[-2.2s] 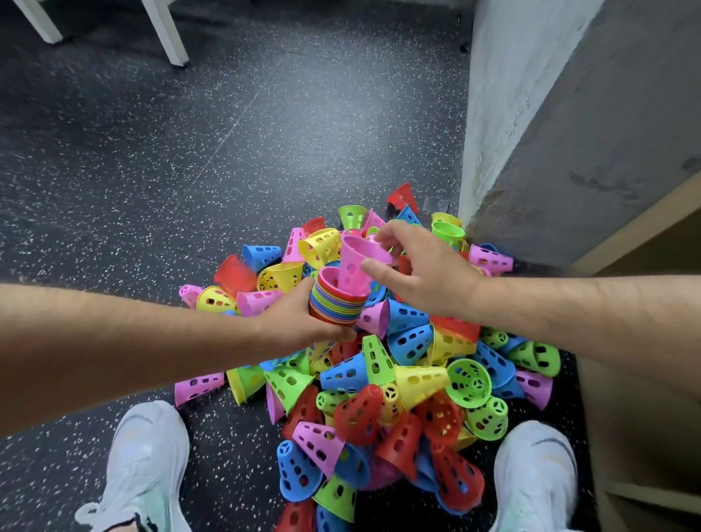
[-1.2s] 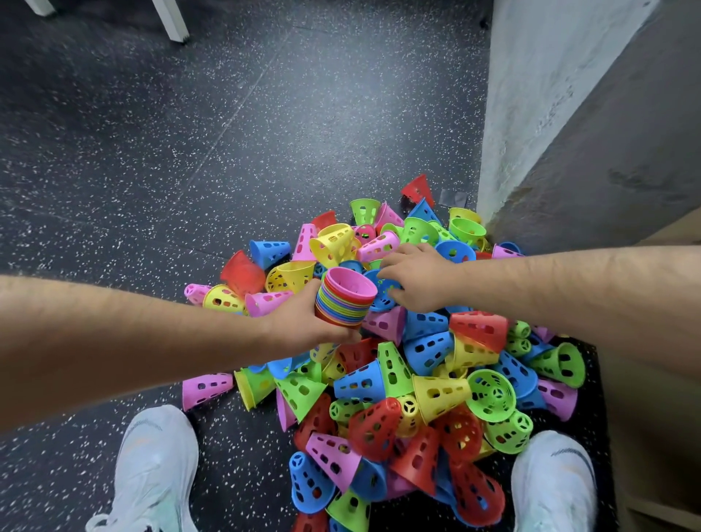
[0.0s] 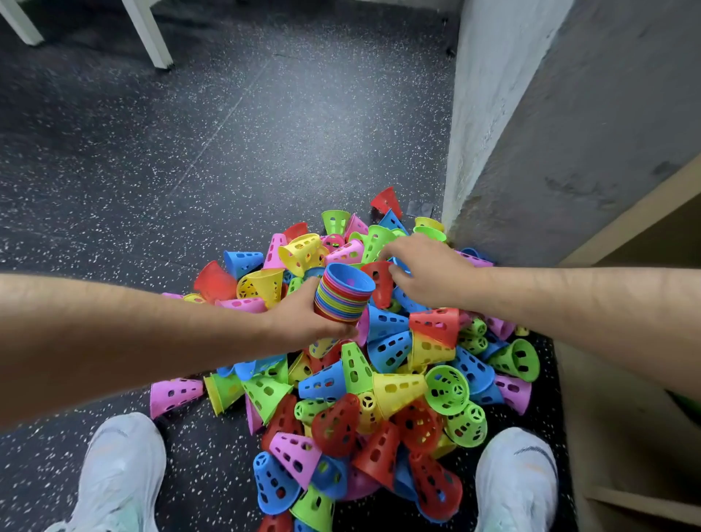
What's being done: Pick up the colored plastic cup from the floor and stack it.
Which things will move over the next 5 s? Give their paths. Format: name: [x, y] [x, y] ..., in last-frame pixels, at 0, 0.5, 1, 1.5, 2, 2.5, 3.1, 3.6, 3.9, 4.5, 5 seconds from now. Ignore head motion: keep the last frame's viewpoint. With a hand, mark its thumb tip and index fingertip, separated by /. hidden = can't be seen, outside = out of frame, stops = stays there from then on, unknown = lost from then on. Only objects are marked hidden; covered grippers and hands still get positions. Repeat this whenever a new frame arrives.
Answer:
stack of multicolored plastic cups: [342, 296] [345, 294] [328, 295] [340, 304] [360, 324] [351, 336] [319, 371] [319, 432] [294, 415] [300, 409] [318, 409]
blue perforated plastic cup: [350, 280] [352, 277] [336, 278] hidden hidden hidden hidden hidden hidden hidden hidden
red perforated plastic cup: [379, 282] [379, 282] [372, 273] [347, 284] [369, 305] [360, 316] hidden hidden hidden hidden hidden
red perforated plastic cup: [436, 326] [436, 326] [436, 326] [436, 326] [434, 328] [405, 286] [327, 341] [332, 395] [306, 380] [300, 373] [327, 378]
red perforated plastic cup: [336, 426] [336, 426] [336, 426] [336, 426] [336, 426] [336, 426] [336, 426] [338, 420] [338, 416] [333, 376] [343, 350]
left hand: [358, 336]/[341, 290] [357, 332]/[344, 290] [341, 332]/[328, 292] [353, 347]/[338, 306] [374, 370]/[354, 328] [363, 381]/[348, 335] [334, 429]/[320, 375] [330, 497]/[321, 425] [305, 474]/[293, 416] [315, 464]/[305, 405] [327, 468]/[319, 403]
right hand: [393, 265]/[382, 258] [388, 273]/[384, 261] [379, 260]/[379, 262] [362, 285]/[353, 266] [433, 323]/[464, 327] [438, 283]/[431, 266] [384, 350]/[372, 337] [342, 434]/[334, 386] [339, 418]/[335, 391] [336, 395]/[317, 327] [340, 370]/[364, 340]

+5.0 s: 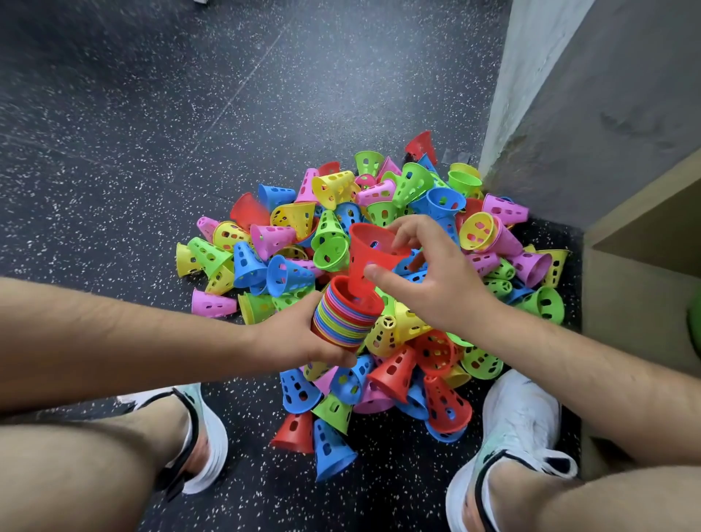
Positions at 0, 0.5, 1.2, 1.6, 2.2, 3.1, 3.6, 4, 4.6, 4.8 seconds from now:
stack of multicolored plastic cups: [345, 316] [341, 306] [331, 313] [338, 316] [342, 311] [336, 312] [335, 301] [351, 285] [327, 266] [321, 264]
red perforated plastic cup: [373, 258] [351, 285] [342, 292] [350, 299] [354, 295] hidden hidden hidden hidden hidden
yellow perforated plastic cup: [383, 336] [384, 335] [386, 259] [368, 278] [379, 281] [350, 290] [350, 281] hidden hidden hidden
green perforated plastic cup: hidden hidden [379, 289] hidden hidden [382, 293] [397, 242] [366, 266] [340, 245] [335, 243]
pink perforated plastic cup: [376, 254] [376, 254] [376, 254] [376, 254] [376, 254] [376, 254] [376, 254] [373, 251] [370, 248] [361, 221]
left hand: [351, 364]/[345, 313] [348, 353]/[339, 312] [339, 360]/[333, 319] [352, 364]/[336, 314] [346, 358]/[336, 311] [344, 361]/[334, 313] [340, 347]/[327, 301] [357, 336]/[345, 283] [334, 308]/[317, 269] [331, 305]/[313, 268]
right hand: [371, 270]/[395, 247] [385, 314]/[381, 287] [392, 263]/[408, 251] [370, 287]/[394, 269] [382, 283]/[387, 254] [390, 305]/[381, 286] [383, 247]/[406, 227] [379, 260]/[372, 245] [369, 258]/[374, 258] [376, 222]/[378, 229]

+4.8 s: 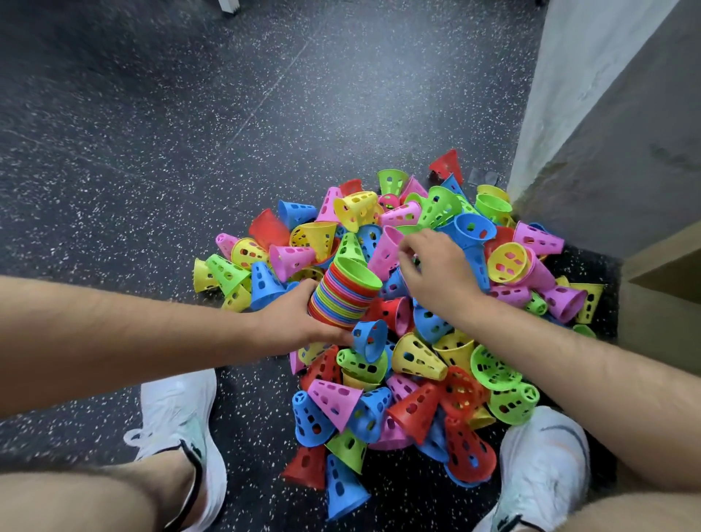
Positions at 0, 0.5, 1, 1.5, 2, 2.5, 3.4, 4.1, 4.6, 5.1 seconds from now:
stack of multicolored plastic cups: [343, 295] [325, 284] [314, 283] [320, 290] [344, 295] [339, 303] [328, 313] [342, 295] [340, 283] [340, 270]
green perforated plastic cup: [358, 274] [338, 262] hidden hidden hidden hidden hidden hidden hidden hidden
pink perforated plastic cup: [387, 251] [341, 227] [323, 260] [332, 266] [358, 273] hidden hidden hidden hidden hidden
green perforated plastic cup: [354, 282] [354, 282] [354, 282] [363, 277] [381, 238] [354, 278] [343, 291] [357, 272] [355, 260] [350, 248]
blue perforated plastic cup: hidden hidden hidden hidden [394, 290] [394, 290] [392, 276] [398, 268] [391, 252] [357, 232]
left hand: [352, 341]/[334, 297] [335, 328]/[321, 290] [324, 328]/[313, 288] [328, 334]/[315, 293] [348, 341]/[335, 297] [339, 354]/[331, 314] [333, 367]/[321, 323] [346, 344]/[336, 303] [345, 330]/[333, 294] [347, 315]/[338, 279]
right hand: [402, 253]/[403, 259] [371, 240]/[369, 236] [369, 262]/[356, 259] [379, 266]/[377, 266] [415, 228]/[414, 226] [398, 273]/[390, 274] [407, 275]/[411, 267] [408, 275]/[413, 256] [411, 250]/[413, 260] [386, 234]/[378, 230]

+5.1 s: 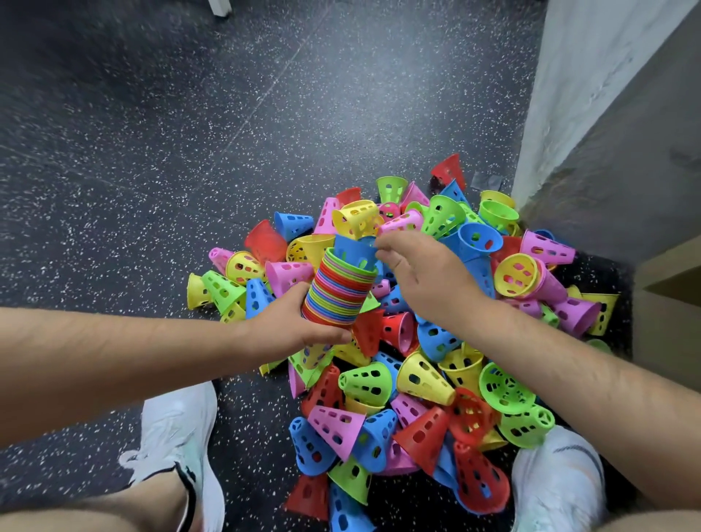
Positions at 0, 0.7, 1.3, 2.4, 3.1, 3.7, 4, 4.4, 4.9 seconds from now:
stack of multicolored plastic cups: [338, 291] [310, 232] [327, 233] [385, 238] [413, 245] [417, 256] [415, 258] [416, 261] [428, 240]
blue perforated plastic cup: [356, 251] [319, 204] [336, 203] hidden hidden hidden hidden hidden hidden
yellow perforated plastic cup: [356, 218] [358, 183] [361, 141] [396, 211] [422, 218] hidden hidden hidden hidden
green perforated plastic cup: [442, 216] [442, 216] [442, 216] [437, 216] [434, 203] [434, 229] [431, 231] [434, 233] hidden
blue perforated plastic cup: [479, 241] [479, 241] [479, 241] [479, 241] [478, 242] [478, 242] [474, 237] [462, 190] [448, 200]
left hand: [348, 340]/[337, 300] [330, 274]/[312, 247] [345, 277]/[328, 247] [396, 280]/[384, 250] [428, 290]/[410, 256] [427, 302]/[410, 269] [425, 303]/[408, 271] [426, 312]/[408, 276] [441, 297]/[427, 259]
right hand: [386, 254]/[378, 248] [363, 228]/[337, 223] [381, 118]/[383, 127] [446, 196]/[447, 203] [449, 207]/[446, 207] [493, 235]/[482, 243] [473, 248]/[477, 251] [492, 178]/[488, 180] [461, 232]/[459, 186]

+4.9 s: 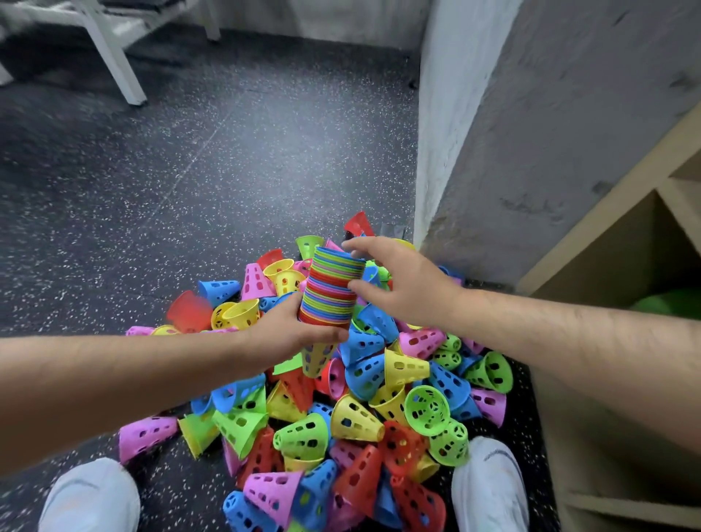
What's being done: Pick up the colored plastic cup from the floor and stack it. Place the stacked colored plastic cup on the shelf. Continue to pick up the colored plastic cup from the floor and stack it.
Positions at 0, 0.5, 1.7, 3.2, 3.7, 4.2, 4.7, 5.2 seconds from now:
stack of multicolored plastic cups: [330, 292] [389, 54] hidden hidden hidden hidden hidden hidden
blue perforated plastic cup: [340, 257] outside hidden hidden hidden hidden hidden hidden
yellow perforated plastic cup: [404, 369] [404, 369] [404, 369] [404, 369] [394, 370] [377, 359] [325, 393] [304, 384]
left hand: [347, 339]/[336, 307] [403, 103]/[390, 106] unknown
right hand: [352, 282]/[345, 245] [437, 102]/outside unknown

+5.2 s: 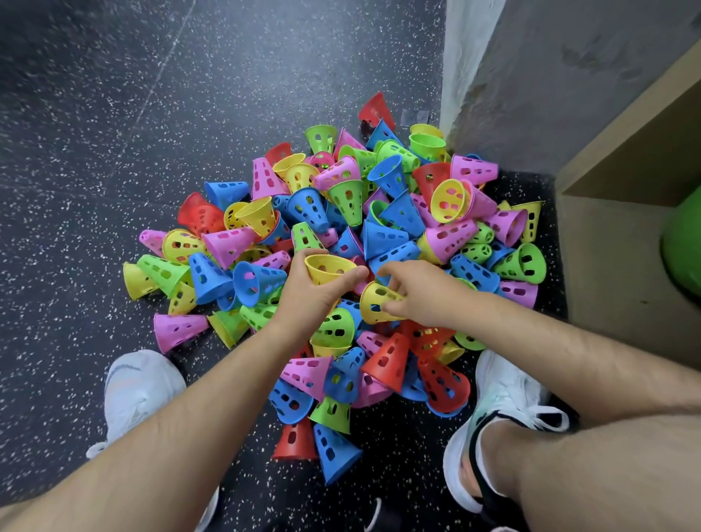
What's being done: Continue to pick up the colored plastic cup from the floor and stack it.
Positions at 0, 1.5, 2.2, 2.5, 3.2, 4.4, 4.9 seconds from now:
yellow perforated plastic cup: [330, 272] [366, 283] [361, 284] [352, 276] [343, 271] [364, 253] [391, 251]
yellow perforated plastic cup: [380, 303] [368, 274] [362, 275] hidden hidden hidden hidden
blue perforated plastic cup: [394, 261] [402, 276] [398, 239] [360, 260] [348, 261] hidden hidden
blue perforated plastic cup: [382, 239] [382, 239] [382, 239] [382, 239] [370, 231] [377, 232] [403, 230]
left hand: [366, 269]/[331, 251] [403, 293]/[368, 262] [396, 293]/[362, 260] [388, 286]/[363, 258] [375, 274]/[347, 256] [398, 257]/[369, 238] [425, 255]/[394, 229]
right hand: [380, 302]/[377, 268] [415, 269]/[401, 262] [400, 235]/[414, 213] [366, 257]/[370, 237] [390, 244]/[375, 237] [423, 218]/[404, 209] [436, 193]/[431, 187]

